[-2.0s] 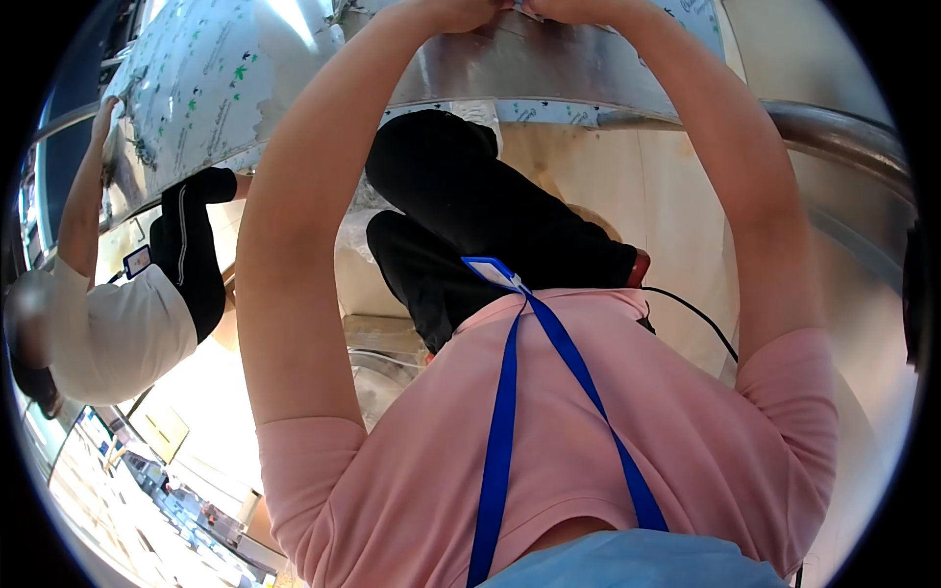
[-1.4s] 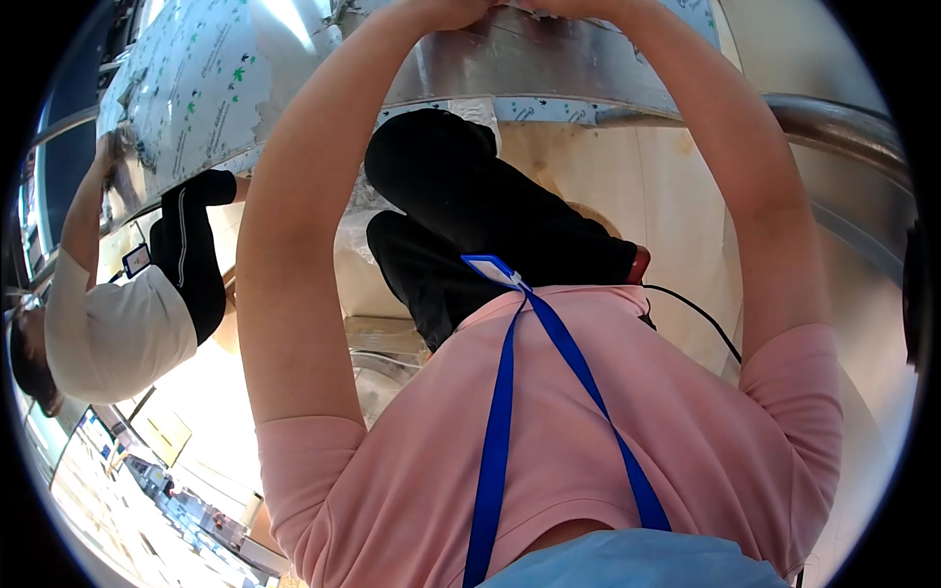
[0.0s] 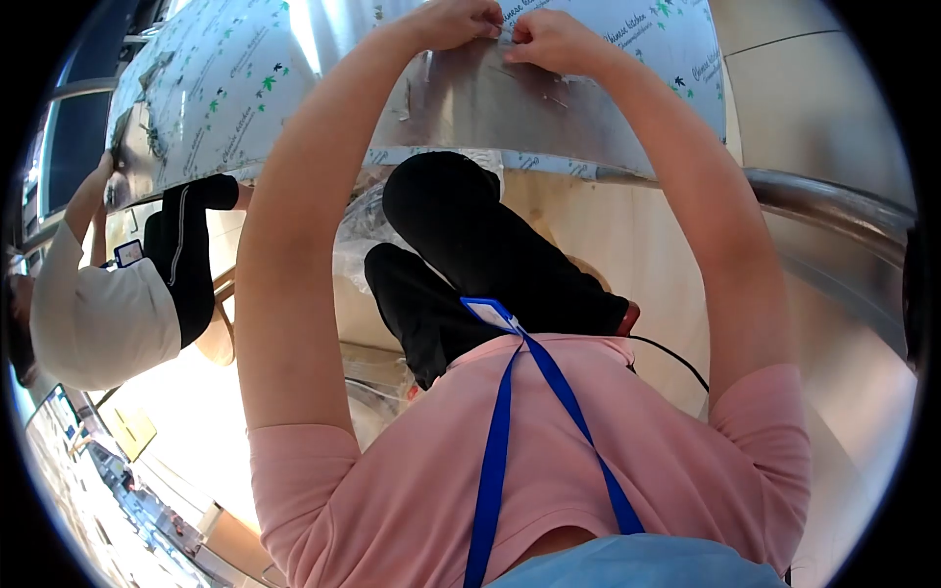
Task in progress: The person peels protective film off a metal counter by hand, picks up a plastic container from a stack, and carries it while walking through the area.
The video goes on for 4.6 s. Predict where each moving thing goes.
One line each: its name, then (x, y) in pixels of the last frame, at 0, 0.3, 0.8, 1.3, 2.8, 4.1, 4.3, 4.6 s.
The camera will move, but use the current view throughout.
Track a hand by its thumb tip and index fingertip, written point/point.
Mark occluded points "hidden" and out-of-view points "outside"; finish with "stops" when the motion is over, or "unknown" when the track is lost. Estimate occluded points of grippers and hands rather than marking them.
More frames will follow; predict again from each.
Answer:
flat metal scraper blade: (501, 40) (487, 28) (495, 30) (497, 29) (473, 42) (480, 31) (478, 28) (469, 25)
leaf-printed protective film: (632, 44) (624, 30) (628, 25) (623, 24) (611, 46) (610, 37) stops
left hand: (487, 31)/(489, 23) (471, 26)/(473, 20) (481, 30)/(481, 21) (482, 23)/(481, 20) (371, 30)/(359, 27) (452, 43)/(455, 39) (449, 38)/(451, 35) (445, 31)/(447, 29)
right hand: (516, 53)/(525, 53) (501, 45)/(510, 40) (512, 39)/(520, 38) (511, 39)/(523, 34) (507, 83)/(504, 76) (482, 65)/(485, 59) (481, 61)/(482, 56) (476, 54)/(478, 52)

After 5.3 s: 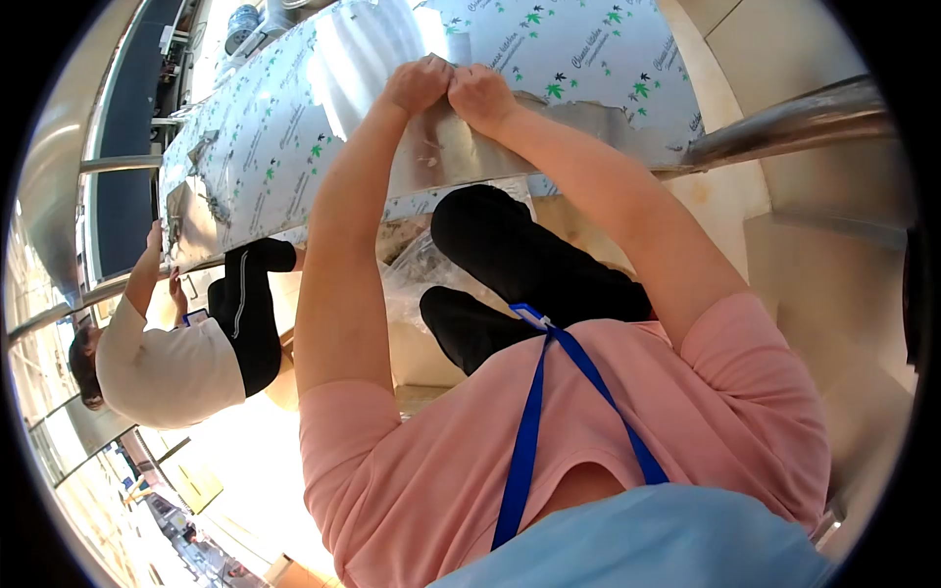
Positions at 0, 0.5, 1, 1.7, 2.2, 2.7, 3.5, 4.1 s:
flat metal scraper blade: (453, 68) (458, 72) (502, 108) (515, 99) (500, 111) (494, 80) (482, 81) hidden
leaf-printed protective film: (573, 59) (564, 49) (581, 59) (592, 68) (594, 67) (593, 59) (581, 39) (579, 35)
left hand: (439, 77)/(440, 75) (442, 81)/(440, 83) (477, 114)/(476, 114) (495, 105)/(494, 103) (460, 73)/(475, 61) (484, 76)/(484, 72) (480, 70)/(481, 65) (474, 71)/(479, 68)
right hand: (461, 92)/(463, 90) (467, 91)/(467, 91) (515, 120)/(515, 121) (530, 114)/(528, 113) (519, 136)/(517, 134) (498, 86)/(510, 78) (487, 86)/(498, 74) (483, 78)/(493, 68)

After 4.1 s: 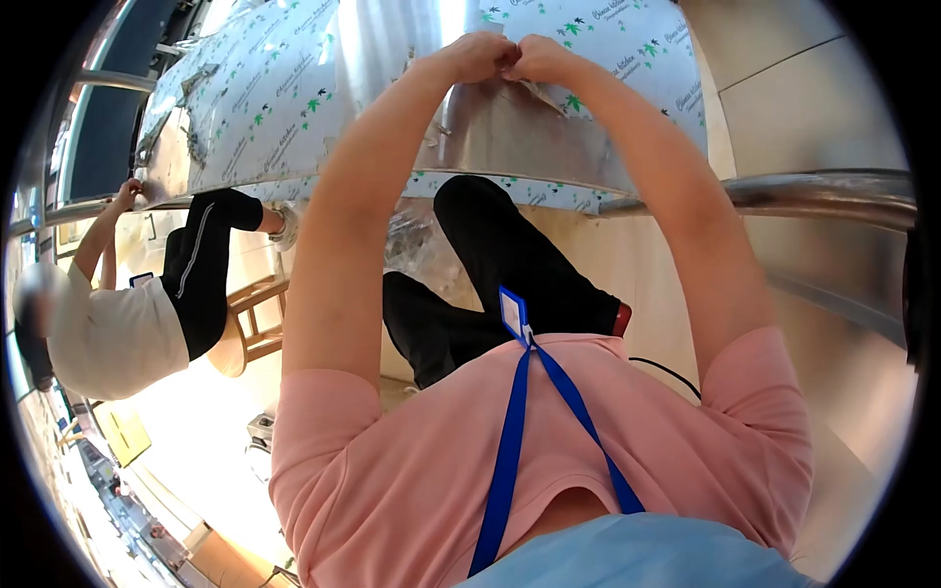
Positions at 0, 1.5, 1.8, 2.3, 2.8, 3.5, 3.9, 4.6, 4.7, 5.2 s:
flat metal scraper blade: hidden (511, 64) (513, 63) (524, 58) (548, 90) (550, 93) (548, 92) (555, 92) (557, 93) (556, 84)
leaf-printed protective film: (617, 56) (565, 7) (575, 19) (597, 35) (614, 49) (617, 50) (613, 49) (622, 55) stops
left hand: (501, 63)/(506, 61) (444, 101)/(438, 102) (464, 100)/(460, 99) (516, 123)/(511, 124) (519, 91)/(520, 88) (529, 85)/(532, 82) (533, 85)/(534, 79) (542, 91)/(543, 85) stops
right hand: (508, 72)/(520, 65) (488, 51)/(503, 51) (493, 58)/(510, 51) (520, 46)/(539, 48) (543, 90)/(548, 85) (548, 96)/(554, 93) (548, 94)/(551, 92) (556, 100)/(563, 97) (558, 97)/(563, 94) (559, 83)/(561, 83)

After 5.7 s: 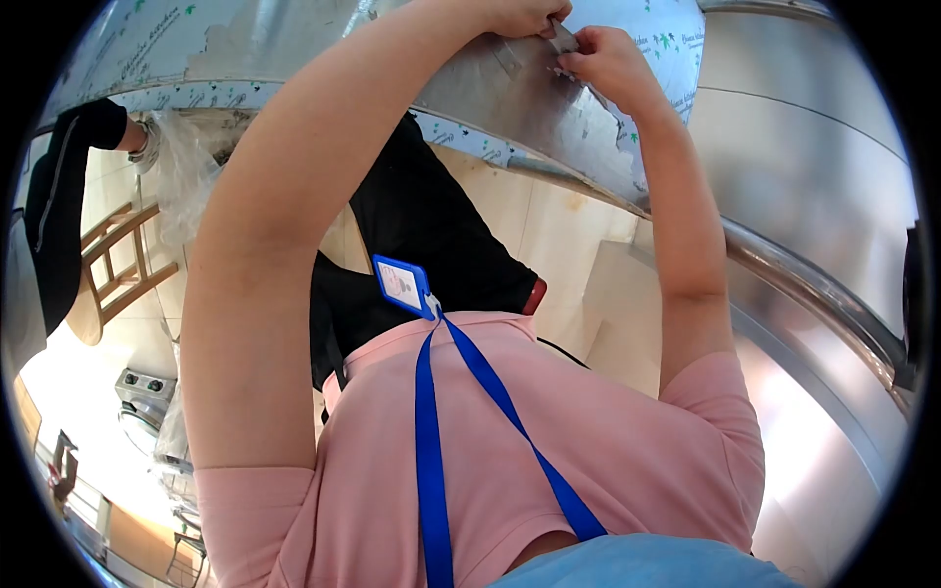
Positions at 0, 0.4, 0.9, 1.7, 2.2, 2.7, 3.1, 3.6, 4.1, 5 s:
flat metal scraper blade: (563, 37) (563, 35) (574, 11) (560, 85) (549, 135) (627, 177) (634, 184) (634, 175) (624, 183) (637, 153)
leaf-printed protective film: (659, 41) (659, 44) (624, 80) (637, 78) (637, 78) (637, 78) (637, 78) (634, 107) (631, 107) (641, 93)
left hand: (544, 27)/(544, 21) (548, 29)/(544, 19) (553, 20)/(544, 12) outside outside outside (610, 178)/(621, 174) (610, 168)/(613, 168) (607, 166)/(608, 166) (611, 143)/(610, 142)
right hand: (560, 59)/(568, 55) (567, 48)/(576, 41) (579, 15)/(584, 21) outside (554, 187)/(561, 172) (625, 220)/(633, 206) (630, 215)/(635, 207) (627, 201)/(630, 202) (624, 201)/(627, 202) (632, 179)/(634, 178)

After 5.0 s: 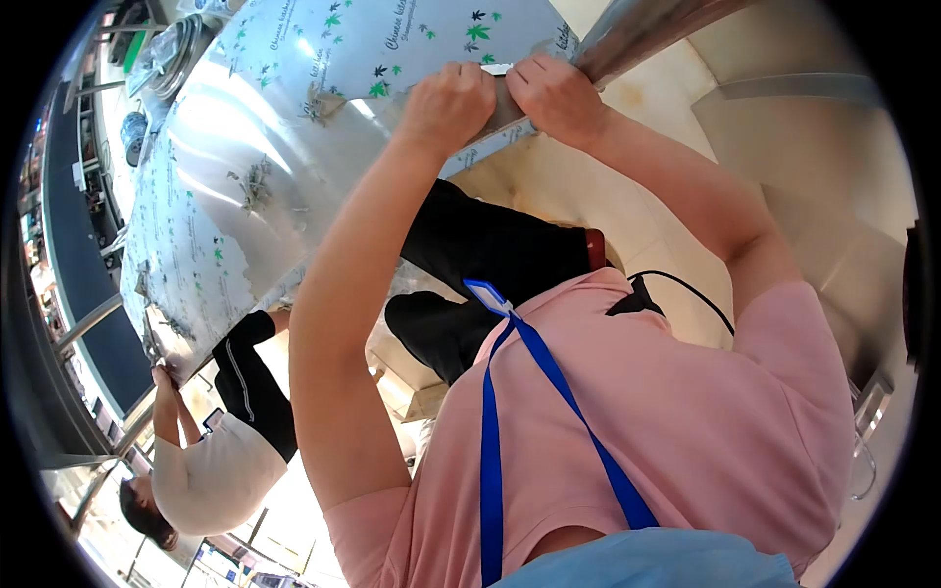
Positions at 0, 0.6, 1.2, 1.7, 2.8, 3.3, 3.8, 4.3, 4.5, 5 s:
flat metal scraper blade: (498, 69) (482, 83) (476, 81) (474, 77) (467, 109) (389, 122) (386, 116) (387, 118) (352, 127) (263, 160)
leaf-printed protective film: (434, 37) (429, 43) (428, 39) (432, 38) (428, 60) (428, 60) (416, 53) (405, 58) (315, 46) (250, 99)
left hand: (472, 92)/(469, 94) (458, 102)/(456, 103) (452, 101)/(450, 100) (447, 99)/(448, 94) (243, 174)/(240, 168) (361, 152)/(362, 134) (365, 136)/(362, 136) (374, 146)/(371, 146) (371, 130)/(367, 136) (233, 187)/(235, 181)
right hand: (526, 90)/(525, 88) (510, 103)/(508, 96) (504, 101)/(501, 93) (503, 98)/(499, 89) (516, 114)/(500, 101) (434, 127)/(429, 122) (417, 116)/(407, 110) (420, 114)/(415, 113) (407, 107)/(394, 107) (298, 148)/(296, 149)

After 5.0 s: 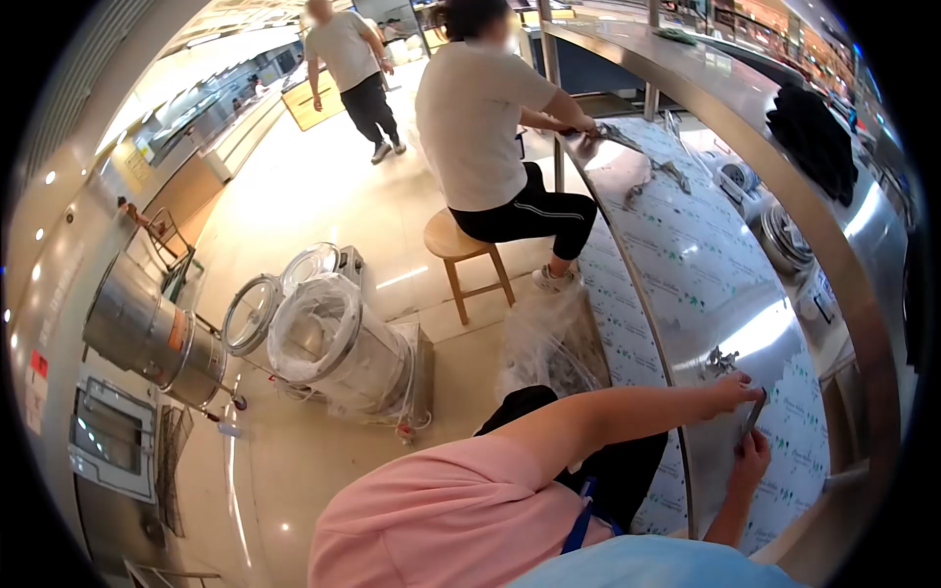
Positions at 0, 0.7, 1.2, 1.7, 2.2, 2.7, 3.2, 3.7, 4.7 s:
flat metal scraper blade: (754, 413) (740, 404) (717, 492) (732, 483) stops
left hand: (757, 395)/(751, 382) (735, 352)/(737, 344) (749, 355)/(746, 346) (721, 468)/(734, 456) (717, 469)/(730, 457) (715, 465)/(724, 454) (718, 462)/(729, 453) stops
right hand: (748, 435)/(747, 431) (739, 422)/(737, 420) (723, 509)/(728, 502) stops

